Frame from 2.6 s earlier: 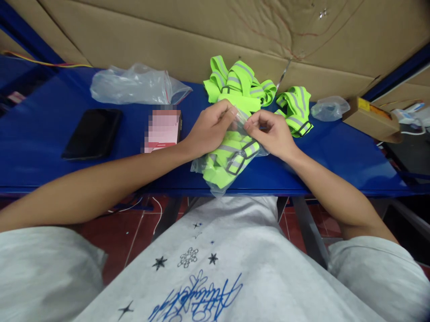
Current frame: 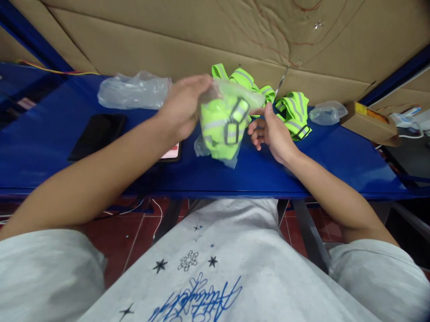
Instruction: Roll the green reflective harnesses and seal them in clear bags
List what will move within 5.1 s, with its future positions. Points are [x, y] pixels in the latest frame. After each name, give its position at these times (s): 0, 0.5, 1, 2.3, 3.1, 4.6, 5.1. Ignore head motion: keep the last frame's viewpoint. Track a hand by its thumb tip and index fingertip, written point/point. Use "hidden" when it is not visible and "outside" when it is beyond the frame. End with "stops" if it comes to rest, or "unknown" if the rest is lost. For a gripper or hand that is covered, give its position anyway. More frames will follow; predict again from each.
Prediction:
clear zip bag with rolled green harness inside: [225, 123] [180, 78] hidden [172, 83] stops
green reflective harness: [294, 115] [294, 115] [294, 115] [294, 115] [294, 115] [342, 75] [335, 50]
left hand: [215, 78]/[213, 93] [135, 35]/[147, 30] unknown
right hand: [266, 102]/[247, 117] [225, 154]/[226, 152] [219, 138]/[219, 140] [219, 139]/[219, 140] [219, 139]/[219, 140] [362, 45]/[358, 29] unknown

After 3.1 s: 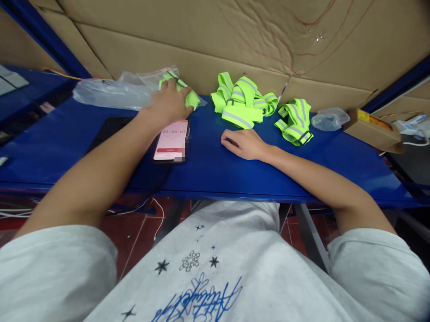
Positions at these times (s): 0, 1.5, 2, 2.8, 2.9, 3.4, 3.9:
green reflective harness: [294, 122] [340, 84] [333, 61] [248, 123] [251, 123] [263, 136] [260, 142]
left hand: [196, 108]/[191, 87] [246, 142]/[251, 132] [271, 82]/[282, 79] [254, 85]/[246, 90] [260, 93]/[252, 95] [270, 115]/[266, 94] [257, 136]/[244, 134]
right hand: [223, 142]/[222, 143] [360, 56]/[356, 42] unknown

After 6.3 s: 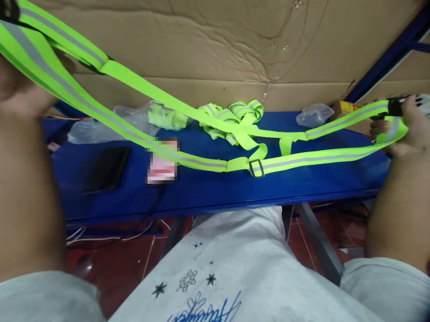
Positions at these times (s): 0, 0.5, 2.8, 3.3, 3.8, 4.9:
green reflective harness: [249, 150] [246, 158] [238, 148] [245, 146] [243, 138] [235, 134]
right hand: [408, 92]/[379, 108] [346, 94]/[346, 63] [254, 95]/[245, 109] [267, 84]/[240, 101] [249, 98]/[247, 92] [209, 88]/[240, 97]

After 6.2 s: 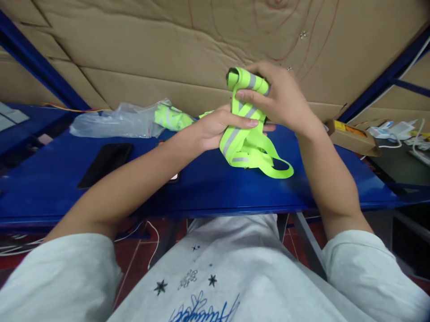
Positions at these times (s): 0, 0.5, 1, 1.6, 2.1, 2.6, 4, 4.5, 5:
green reflective harness: [249, 112] [262, 103] [248, 126] [249, 107] [245, 119] [243, 115] [246, 107] [251, 119] [257, 94]
left hand: [269, 127]/[267, 118] [272, 132]/[267, 130] [266, 126]/[265, 117] [259, 138]/[262, 121] [264, 130]/[260, 121] [255, 136]/[262, 124] [260, 134]/[262, 132] [260, 146]/[262, 140] [258, 104]/[265, 117]
right hand: [236, 92]/[235, 84] [247, 63]/[259, 88] [233, 106]/[233, 93] [241, 70]/[251, 95] [241, 79]/[244, 93] [231, 102]/[234, 86] [230, 109]/[240, 90] [237, 123]/[238, 103] [244, 113]/[249, 73]

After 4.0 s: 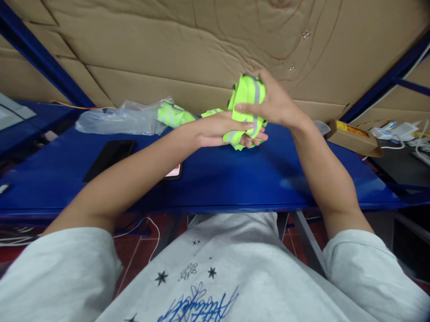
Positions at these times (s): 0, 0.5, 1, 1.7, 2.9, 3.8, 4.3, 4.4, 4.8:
green reflective harness: [247, 106] [252, 118] [258, 93] [243, 88] [252, 70] [252, 97] [257, 144] stops
clear plastic zip bag: [115, 121] [115, 121] [115, 121] [115, 121] [115, 121] [115, 121] [115, 121] [123, 123] [171, 134]
left hand: [261, 132]/[263, 131] [261, 145]/[263, 139] [259, 103]/[266, 116] [259, 119]/[257, 100] [265, 97]/[251, 84] [256, 95]/[260, 106] unknown
right hand: [231, 107]/[241, 89] [239, 122]/[239, 103] [245, 112]/[251, 72] [241, 91]/[238, 50] [244, 78]/[242, 62] [248, 96]/[248, 82] [250, 144]/[253, 134] stops

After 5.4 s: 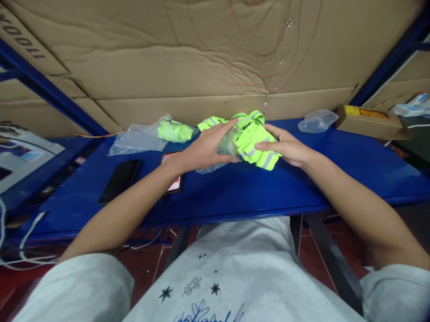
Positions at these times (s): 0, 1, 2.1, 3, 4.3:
green reflective harness: [257, 146] [253, 162] [243, 164] [247, 190] [239, 186]
clear plastic zip bag: [218, 154] [219, 168] [222, 171] [245, 188] [239, 183]
left hand: [243, 163]/[240, 119] [251, 178]/[245, 139] [250, 184]/[251, 135] [245, 145]/[252, 141] [223, 145]/[228, 147]
right hand: [253, 148]/[249, 132] [245, 169]/[246, 150] [242, 166]/[243, 153] [249, 159]/[249, 158] [247, 151]/[248, 146]

